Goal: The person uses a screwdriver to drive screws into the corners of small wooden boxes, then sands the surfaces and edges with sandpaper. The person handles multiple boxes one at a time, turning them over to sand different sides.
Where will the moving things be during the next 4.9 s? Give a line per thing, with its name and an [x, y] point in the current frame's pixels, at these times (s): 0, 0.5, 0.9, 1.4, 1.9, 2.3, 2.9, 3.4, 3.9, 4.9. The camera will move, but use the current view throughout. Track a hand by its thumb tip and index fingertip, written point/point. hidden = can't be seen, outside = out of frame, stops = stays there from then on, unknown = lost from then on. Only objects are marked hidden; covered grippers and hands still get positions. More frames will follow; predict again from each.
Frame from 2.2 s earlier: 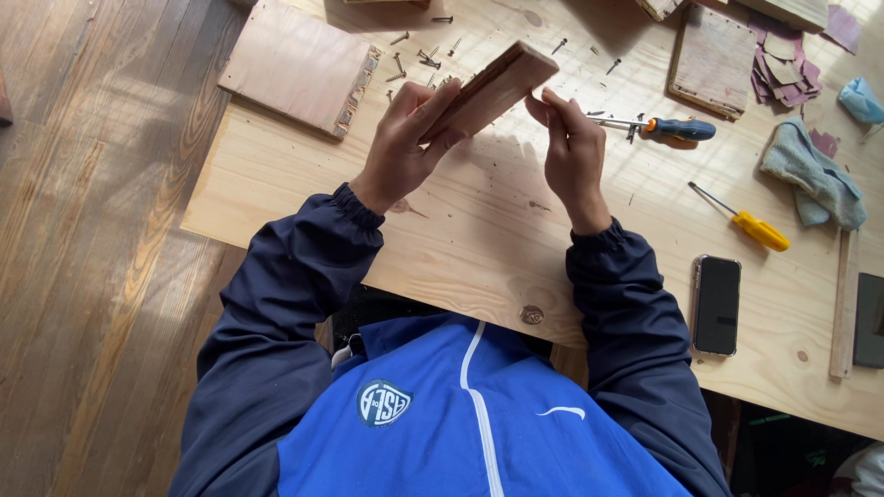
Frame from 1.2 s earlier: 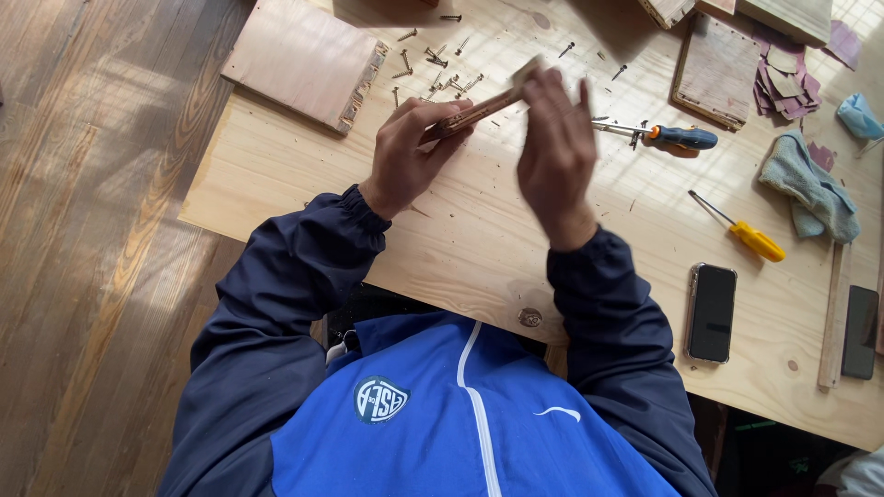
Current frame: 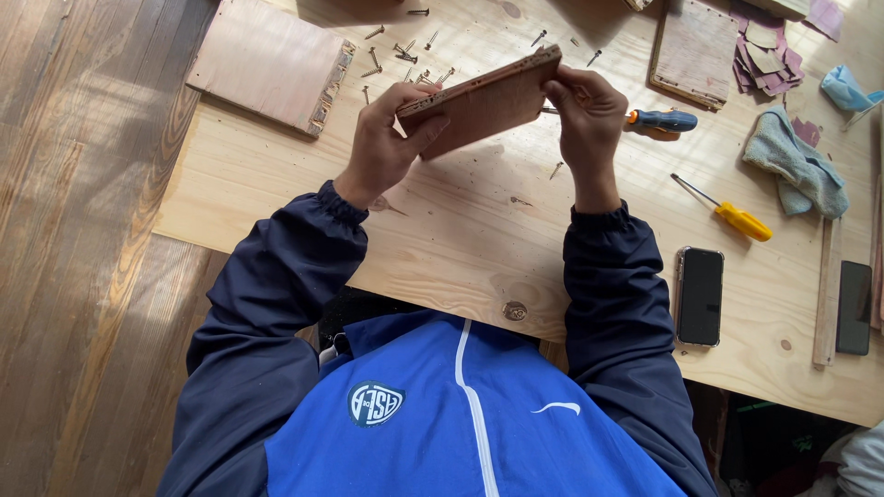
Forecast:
small sandpaper piece: [566, 86] [484, 82] [467, 109] [522, 62] [524, 64] [435, 145] [568, 142] [521, 148] [507, 160] [522, 79]
left hand: [445, 123]/[430, 106] [450, 131]/[440, 112] [451, 133]/[446, 112] [451, 126]/[441, 106] [450, 127]/[441, 105] [454, 133]/[446, 110] [459, 137]/[448, 117] [454, 138]/[432, 115] [454, 140]/[445, 126] [451, 133]/[438, 120]
right hand: [542, 86]/[550, 70] [486, 107]/[488, 87] [477, 118]/[474, 104] [521, 84]/[521, 72] [515, 101]/[513, 89] [449, 166]/[437, 157] [572, 136]/[565, 127] [527, 124]/[522, 134] [512, 137]/[512, 148] [524, 95]/[525, 82]

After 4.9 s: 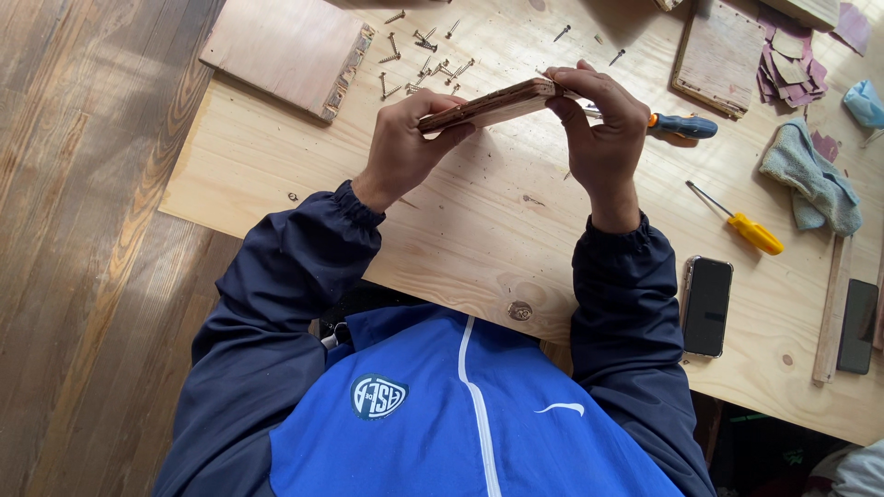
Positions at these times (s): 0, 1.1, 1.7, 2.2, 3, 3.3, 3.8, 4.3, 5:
reddish plywood panel: [490, 106] [512, 98] [509, 91] [498, 93] [416, 67] [288, 56] [312, 61] stops
small sandpaper piece: [550, 77] [474, 108] [481, 102] [498, 90] [485, 175] [521, 187] [545, 187] [553, 187] [656, 130]
left hand: [472, 128]/[460, 114] [462, 126]/[468, 115] [466, 119]/[469, 110] [471, 117]/[463, 106] [417, 105]/[409, 91] [318, 92]/[335, 76] [368, 27]/outside outside [560, 185]/[565, 162]
right hand: [550, 94]/[553, 80] [473, 159]/[451, 131] [485, 148]/[467, 121] [491, 138]/[477, 110] [491, 203]/[477, 185] [529, 201]/[520, 192] [551, 193]/[550, 188] [562, 191]/[558, 189] [638, 169]/[646, 142]

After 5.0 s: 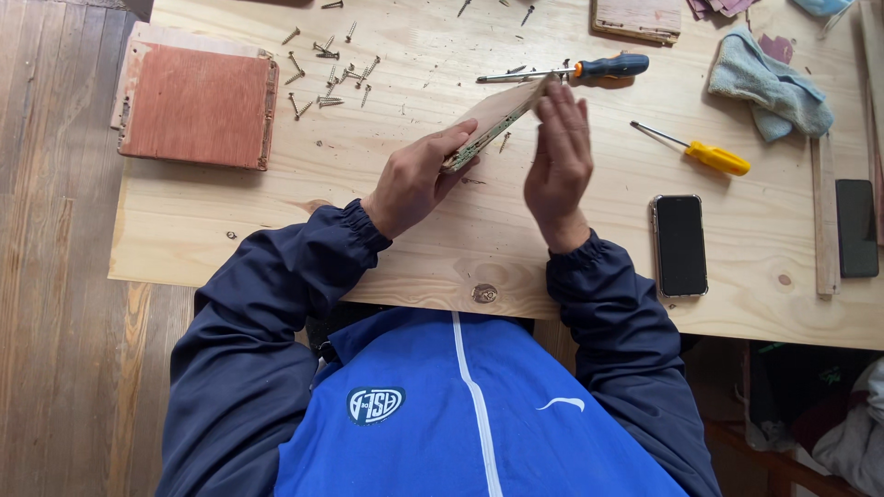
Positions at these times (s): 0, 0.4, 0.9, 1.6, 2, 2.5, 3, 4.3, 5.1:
pale plywood panel: [497, 117] [492, 123] [490, 125] [468, 91] [442, 93] [430, 99] [406, 82] [435, 131] [413, 81]
small sandpaper piece: [550, 83] [515, 99] [521, 100] [418, 144] [446, 118] [497, 118] [449, 152] [473, 117] [412, 104]
left hand: [471, 162]/[465, 139] [467, 170]/[460, 150] [464, 172]/[459, 149] [438, 160]/[434, 102] [438, 140]/[427, 95] [418, 121]/[413, 98] [395, 103]/[388, 87] [444, 163]/[443, 115] [384, 106]/[405, 76]
right hand: [545, 127]/[542, 99] [518, 142]/[506, 116] [534, 136]/[520, 112] [437, 159]/[416, 141] [465, 137]/[446, 119] [490, 143]/[482, 127] [463, 176]/[443, 156] [476, 124]/[478, 118] [415, 134]/[404, 119]

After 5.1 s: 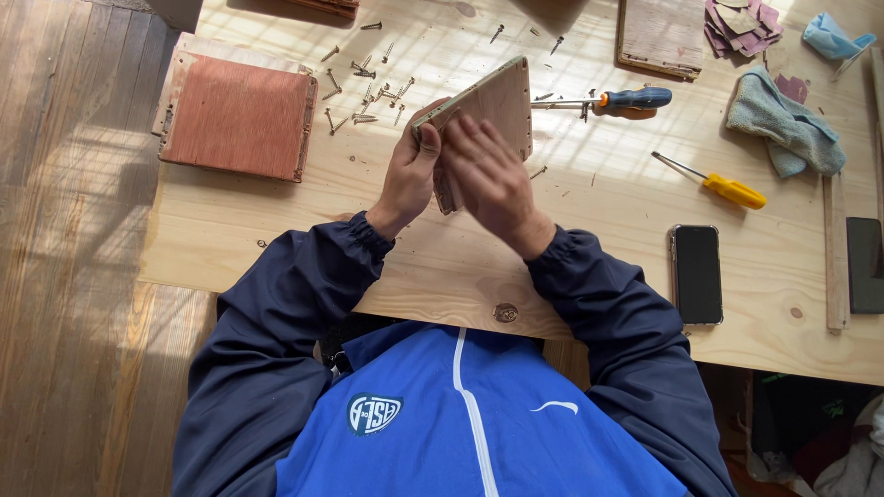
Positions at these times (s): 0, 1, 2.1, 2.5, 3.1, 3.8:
pale plywood panel: [483, 117] [454, 115] [215, 124] [279, 96] stops
small sandpaper piece: [453, 128] [527, 116] [539, 178] [549, 182] [523, 187] [480, 156]
left hand: [429, 130]/[448, 102] [376, 100]/[405, 93] [172, 52]/[180, 60] [338, 24]/[333, 18] [527, 171]/[528, 168] [526, 258]/[537, 173]
right hand: [455, 158]/[446, 143] [517, 161]/[506, 145] [548, 189]/[541, 187] [558, 193]/[551, 191] [551, 191]/[555, 172] [548, 294]/[529, 196]

